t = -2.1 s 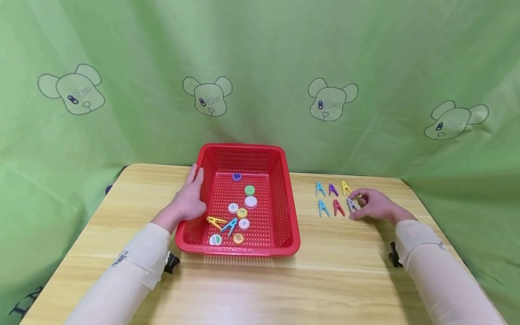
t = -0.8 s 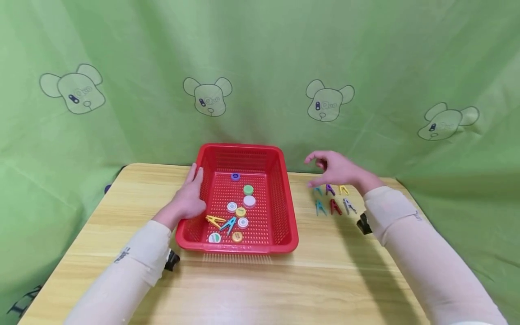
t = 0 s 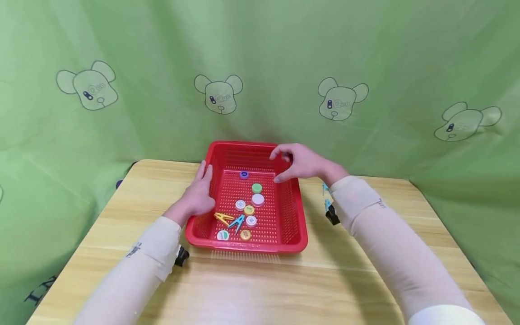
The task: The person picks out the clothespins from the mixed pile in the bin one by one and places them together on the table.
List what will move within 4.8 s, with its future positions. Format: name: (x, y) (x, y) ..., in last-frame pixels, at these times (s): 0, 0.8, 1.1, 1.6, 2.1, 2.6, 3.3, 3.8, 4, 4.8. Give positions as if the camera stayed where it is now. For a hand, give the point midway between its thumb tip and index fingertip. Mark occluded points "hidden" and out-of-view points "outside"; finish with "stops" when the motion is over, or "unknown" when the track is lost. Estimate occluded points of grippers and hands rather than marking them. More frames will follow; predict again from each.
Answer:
right hand: (285, 170) (252, 176) (242, 183) (235, 197) (234, 205) (234, 209) (234, 216) (234, 218) (234, 218) (236, 209)

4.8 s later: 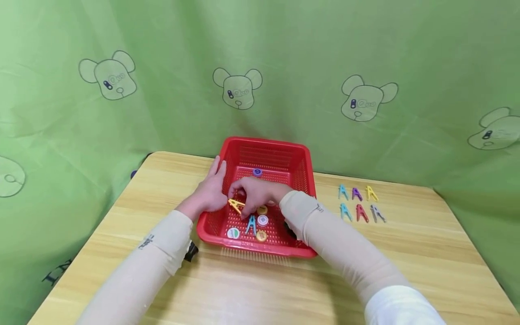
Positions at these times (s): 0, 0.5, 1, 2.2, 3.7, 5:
yellow clothespin: (236, 206) (246, 196) (253, 185) (315, 184) (348, 224) (353, 237)
right hand: (249, 208) (257, 198) (264, 187) (325, 187) (358, 227) (361, 238)

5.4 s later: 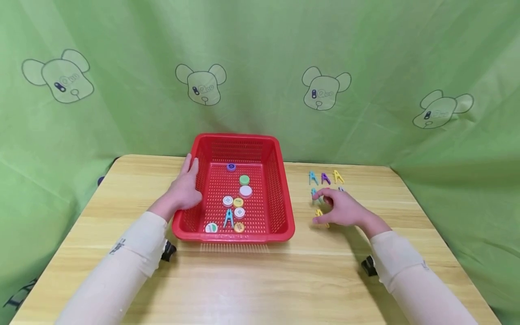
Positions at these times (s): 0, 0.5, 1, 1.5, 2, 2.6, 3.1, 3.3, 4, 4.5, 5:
right hand: (324, 210) (308, 188) (284, 183) (263, 189) (251, 196) (242, 206) (244, 211) (244, 213) (244, 213) (241, 215) (240, 219)

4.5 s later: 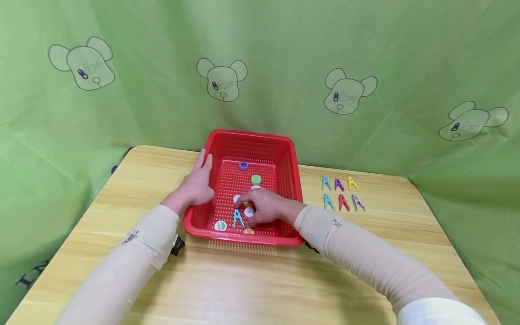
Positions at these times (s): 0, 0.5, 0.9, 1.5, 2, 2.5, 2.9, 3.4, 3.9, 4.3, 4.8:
light blue clothespin: (238, 218) (238, 219) (238, 219) (238, 213) (240, 210) (252, 198) (269, 190) (289, 189) (313, 193) (329, 202) (342, 211)
right hand: (252, 216) (251, 219) (250, 219) (250, 214) (253, 210) (266, 201) (282, 194) (303, 193) (326, 196) (343, 204) (354, 213)

